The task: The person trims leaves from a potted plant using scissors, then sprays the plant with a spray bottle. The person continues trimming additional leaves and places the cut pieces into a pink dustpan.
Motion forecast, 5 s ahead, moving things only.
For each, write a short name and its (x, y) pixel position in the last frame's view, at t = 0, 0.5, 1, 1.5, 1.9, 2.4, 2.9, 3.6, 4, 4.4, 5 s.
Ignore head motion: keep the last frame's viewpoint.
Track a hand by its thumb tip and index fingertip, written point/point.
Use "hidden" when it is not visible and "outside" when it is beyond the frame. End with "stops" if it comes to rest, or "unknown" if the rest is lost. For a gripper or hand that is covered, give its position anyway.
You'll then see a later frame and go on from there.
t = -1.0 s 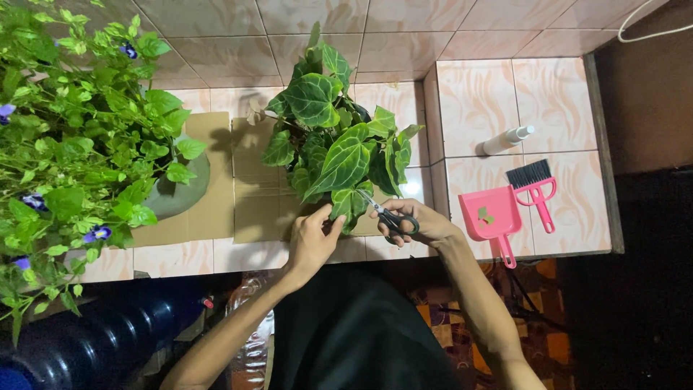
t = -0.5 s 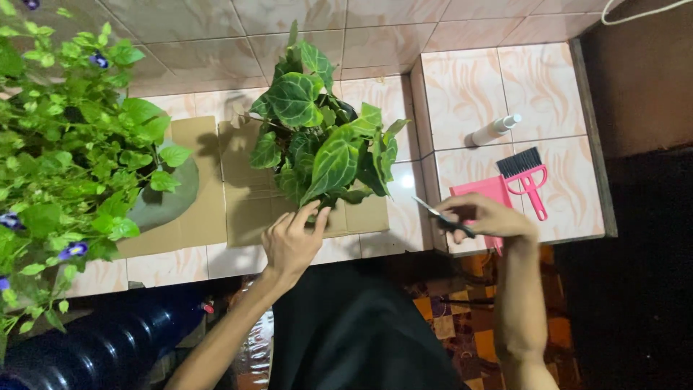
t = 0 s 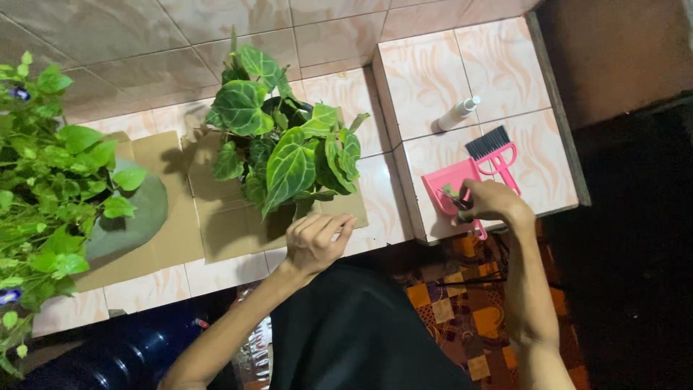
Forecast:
black-handled scissors: (459, 203) (459, 205) (458, 204) (458, 205) (461, 205) (422, 199) (378, 192) (395, 169) (395, 166) (390, 173) (403, 169)
left hand: (352, 219)/(347, 220) (360, 216)/(356, 218) (350, 216)/(347, 219) (344, 217)/(341, 221) (352, 219)/(349, 220) (338, 210)/(343, 204) (321, 206)/(338, 196) (314, 212)/(323, 205) (312, 214)/(318, 207) (310, 215)/(321, 205) (334, 205)/(337, 196)
right hand: (462, 220)/(464, 203) (455, 224)/(456, 204) (459, 227)/(459, 207) (459, 225)/(461, 206) (461, 214)/(459, 200) (426, 210)/(418, 188) (354, 207)/(367, 184) (369, 181)/(383, 163) (369, 177)/(383, 160) (365, 185)/(378, 166) (380, 183)/(391, 163)

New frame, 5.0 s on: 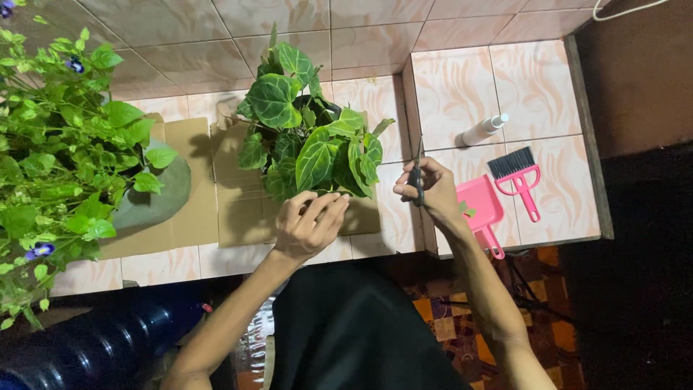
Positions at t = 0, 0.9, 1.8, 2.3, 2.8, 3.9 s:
black-handled scissors: (417, 177) (387, 174) (426, 167) (426, 167) (420, 147) (422, 152)
left hand: (344, 205)/(348, 196) (323, 185)/(333, 181) (338, 186)/(348, 180) (347, 188)/(348, 176) (372, 186)/(369, 178) (365, 189)/(372, 182)
right hand: (393, 188)/(405, 169) (364, 177)/(379, 163) (404, 176)/(414, 157) (403, 174)/(411, 160) (398, 152)/(407, 144) (402, 157)/(408, 151)

